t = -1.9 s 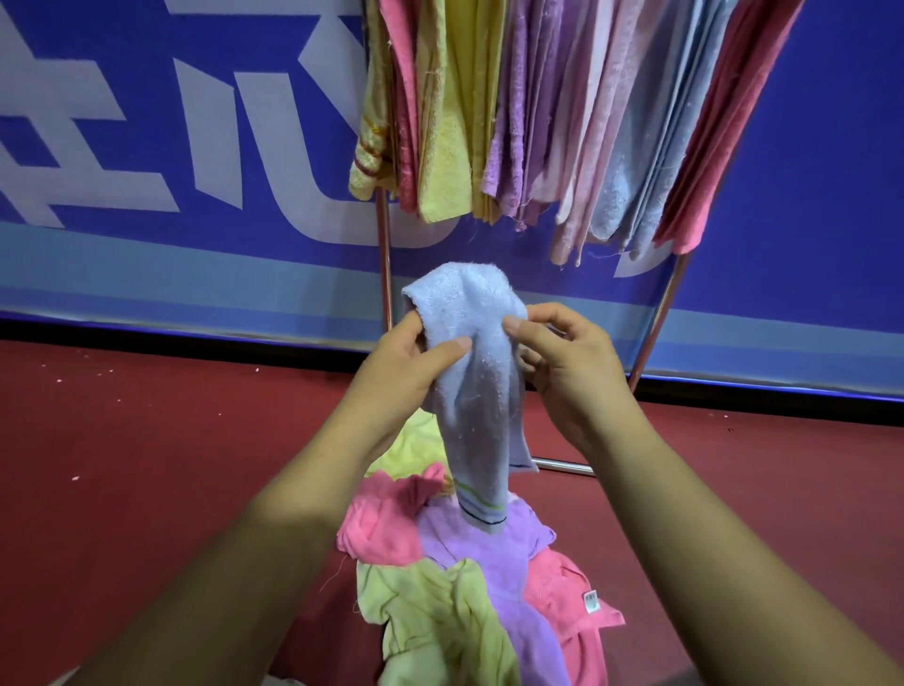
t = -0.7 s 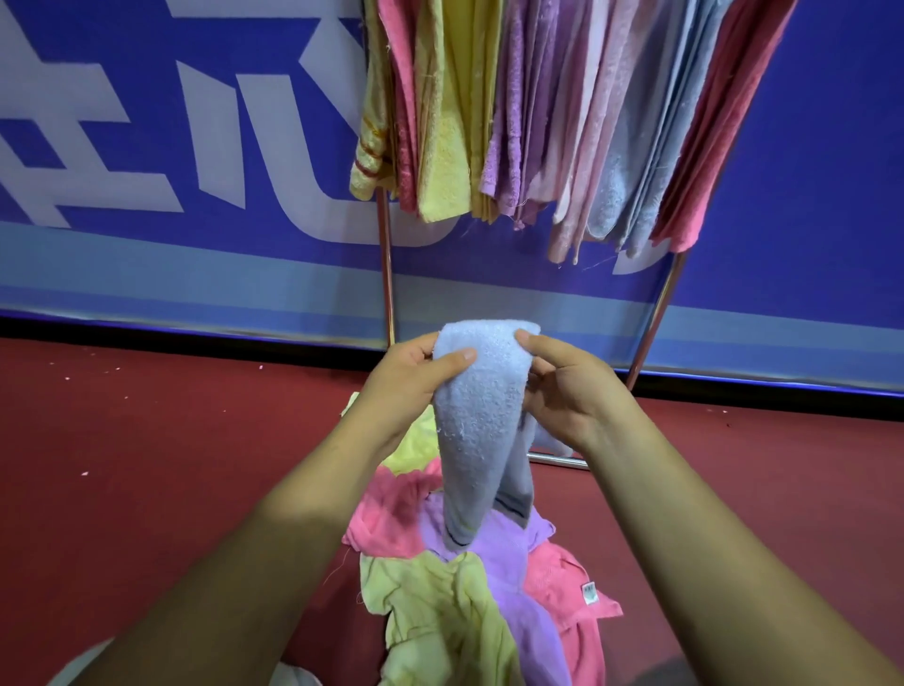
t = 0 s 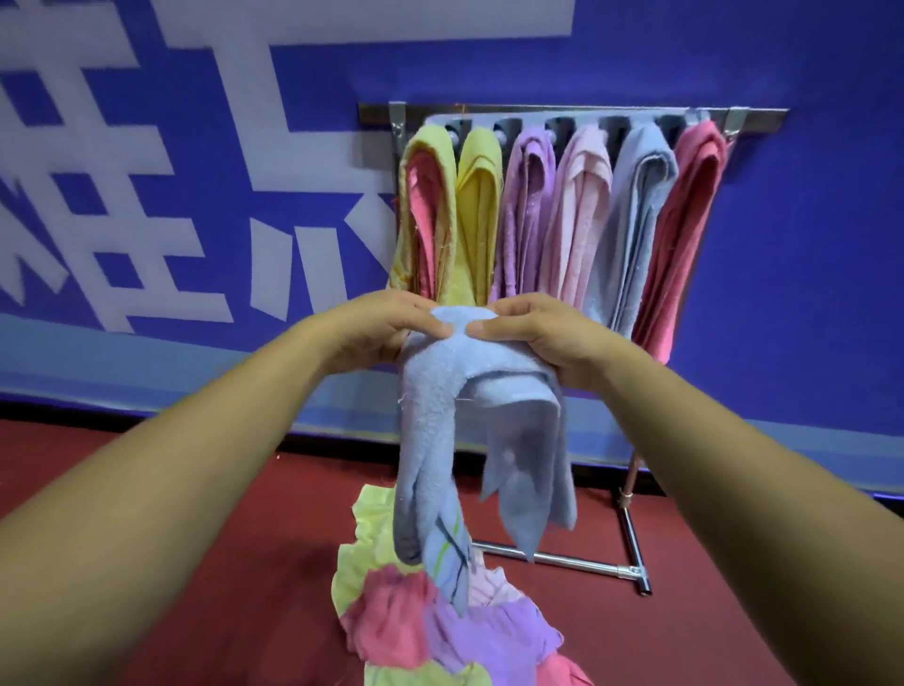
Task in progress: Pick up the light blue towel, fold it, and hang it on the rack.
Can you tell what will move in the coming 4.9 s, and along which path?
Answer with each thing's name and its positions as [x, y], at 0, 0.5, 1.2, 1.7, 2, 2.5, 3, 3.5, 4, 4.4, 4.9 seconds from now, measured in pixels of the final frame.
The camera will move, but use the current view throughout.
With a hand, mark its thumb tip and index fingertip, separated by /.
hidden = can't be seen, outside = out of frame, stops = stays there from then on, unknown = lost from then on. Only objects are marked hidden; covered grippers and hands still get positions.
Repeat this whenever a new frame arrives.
light blue towel with striped end: [473, 417] [463, 350] [481, 235] [477, 254] [476, 263] [478, 261] [483, 254] [486, 251] [481, 254] [481, 257] [479, 239]
left hand: [453, 344]/[462, 349] [458, 228]/[466, 237] [470, 114]/[461, 111] [453, 118]/[459, 110] [468, 148]/[473, 159] [489, 167]/[476, 146] [484, 204]/[474, 170] [508, 180]/[476, 187] [476, 141]/[466, 115] [469, 142]/[468, 143] [454, 274]/[449, 272]
right hand: [469, 337]/[468, 341] [486, 226]/[487, 243] [489, 114]/[506, 103] [505, 124]/[498, 128] [494, 146]/[497, 149] [496, 181]/[492, 166] [520, 187]/[525, 190] [515, 203]/[506, 207] [500, 182]/[502, 179] [509, 159]/[501, 154] [503, 283]/[508, 278]

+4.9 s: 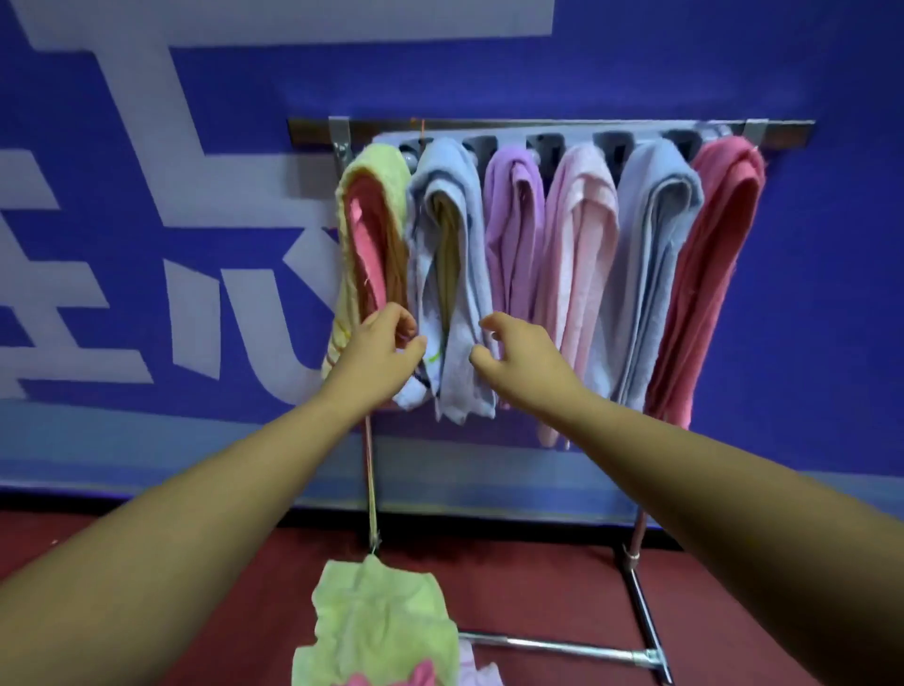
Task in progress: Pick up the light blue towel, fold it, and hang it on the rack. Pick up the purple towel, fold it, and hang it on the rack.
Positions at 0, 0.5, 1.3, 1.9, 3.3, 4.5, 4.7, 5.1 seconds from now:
light blue towel with striped end: [449, 283] [442, 429] stops
left hand: [418, 338]/[410, 336] [421, 610]/[412, 609] outside [464, 654]/[448, 662] outside/[449, 639] [401, 673]/[400, 683] outside/[455, 633] [413, 684]/[423, 682]
right hand: [483, 349]/[489, 339] [488, 599]/[503, 579] outside [518, 666]/[530, 678] [508, 683]/[501, 683] [562, 635]/[551, 639] [514, 685]/outside outside

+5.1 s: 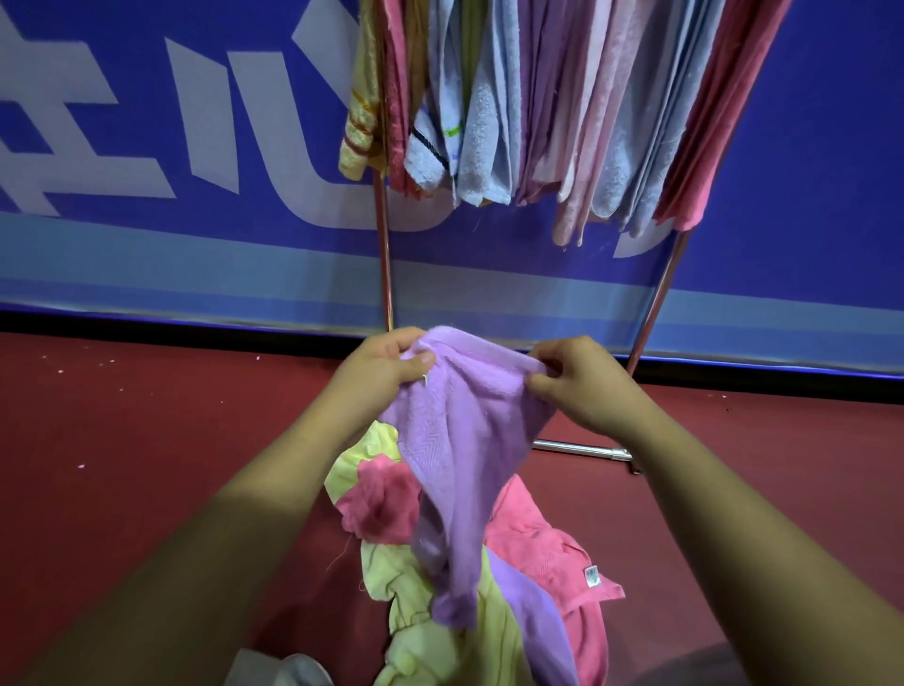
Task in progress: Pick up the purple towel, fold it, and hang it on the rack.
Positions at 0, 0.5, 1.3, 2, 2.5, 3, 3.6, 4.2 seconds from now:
purple towel: [463, 446] [459, 460] [456, 489] [466, 450] [481, 428] [587, 290] [637, 297] [692, 325]
left hand: [437, 360]/[445, 362] [421, 373]/[442, 370] [457, 368]/[463, 378] [419, 357]/[410, 360] [425, 312]/[427, 306] outside outside outside
right hand: [538, 383]/[531, 391] [528, 348]/[526, 351] [471, 394]/[471, 381] [539, 342]/[541, 344] [572, 297]/[577, 302] outside outside outside

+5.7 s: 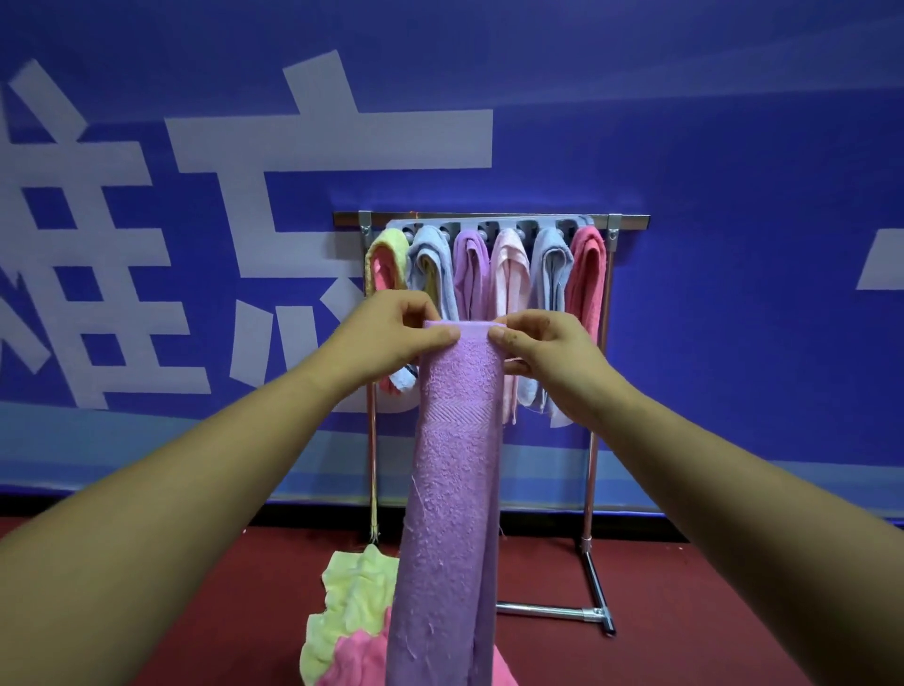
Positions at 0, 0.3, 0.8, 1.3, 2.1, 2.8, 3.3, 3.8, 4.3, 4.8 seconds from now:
purple towel: [452, 502] [459, 490] [448, 486] [438, 492] [460, 512] [464, 539] [454, 534] [466, 526] [465, 526] [486, 515]
left hand: [458, 331]/[441, 337] [473, 343]/[469, 337] [439, 309]/[436, 310] [437, 311]/[437, 307] [412, 330]/[459, 368] [447, 412]/[459, 412] [427, 388]/[433, 389] [449, 398]/[463, 408] [454, 403]/[458, 399] [462, 430]/[472, 430]
right hand: [493, 333]/[486, 337] [482, 299]/[478, 302] [471, 407]/[476, 417] [464, 399]/[467, 405] [478, 373]/[493, 386] [484, 387]/[476, 394] [472, 443]/[467, 454] [479, 402]/[467, 405] [488, 398]/[475, 417] [489, 401]/[481, 400]

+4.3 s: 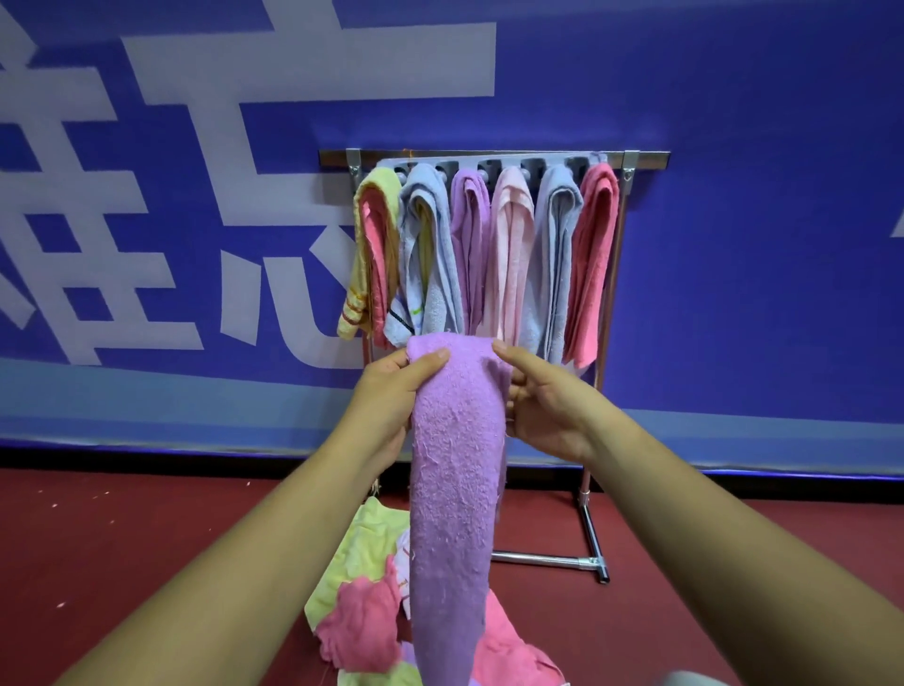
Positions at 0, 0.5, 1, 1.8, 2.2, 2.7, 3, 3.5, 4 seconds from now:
purple towel: [458, 488] [480, 476] [474, 430] [496, 299] [472, 266] [478, 260] [472, 267] [464, 267] [464, 268]
left hand: [447, 358]/[451, 354] [455, 388]/[466, 387] [476, 321]/[487, 315] [484, 252]/[478, 271] [467, 180]/[464, 186] [451, 172]/[444, 177] [445, 168]/[444, 159] [463, 184]/[472, 185] [481, 177]/[469, 169]
right hand: [483, 353]/[469, 373] [486, 356]/[477, 355] [531, 333]/[543, 362] [506, 225]/[496, 236] [491, 175]/[501, 191] [477, 155]/[485, 164] [484, 163]/[488, 164] [481, 197]/[477, 211] [486, 208]/[486, 198]

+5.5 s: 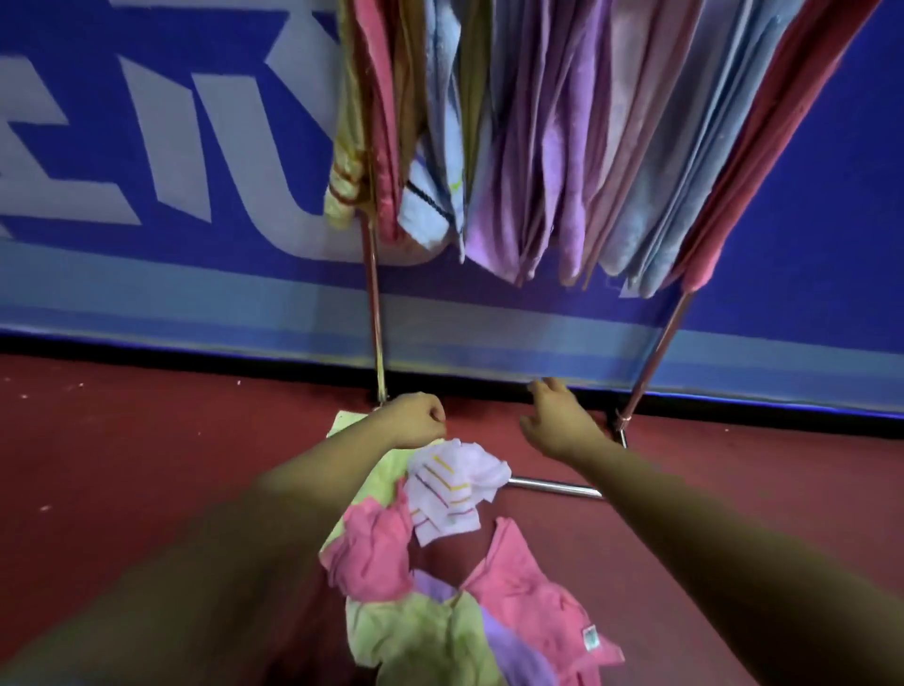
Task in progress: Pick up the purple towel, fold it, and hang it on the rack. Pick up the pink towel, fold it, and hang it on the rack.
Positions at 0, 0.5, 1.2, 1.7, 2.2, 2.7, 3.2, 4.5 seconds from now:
pink towel: [370, 549] [370, 549] [372, 540] [420, 479] [478, 580] [460, 563] [428, 659] [419, 648]
left hand: [437, 430]/[441, 430] [391, 521]/[389, 519] [368, 558]/[372, 549] [409, 437]/[415, 428] [455, 480]/[454, 475] [397, 460]/[400, 436] [450, 512]/[455, 469] [424, 509]/[430, 477]
right hand: [528, 420]/[534, 400] [490, 545]/[489, 552] [379, 575]/[387, 579] [450, 448]/[450, 459] [509, 484]/[516, 491] [517, 489]/[518, 487] [443, 534]/[452, 528] [472, 503]/[487, 504]

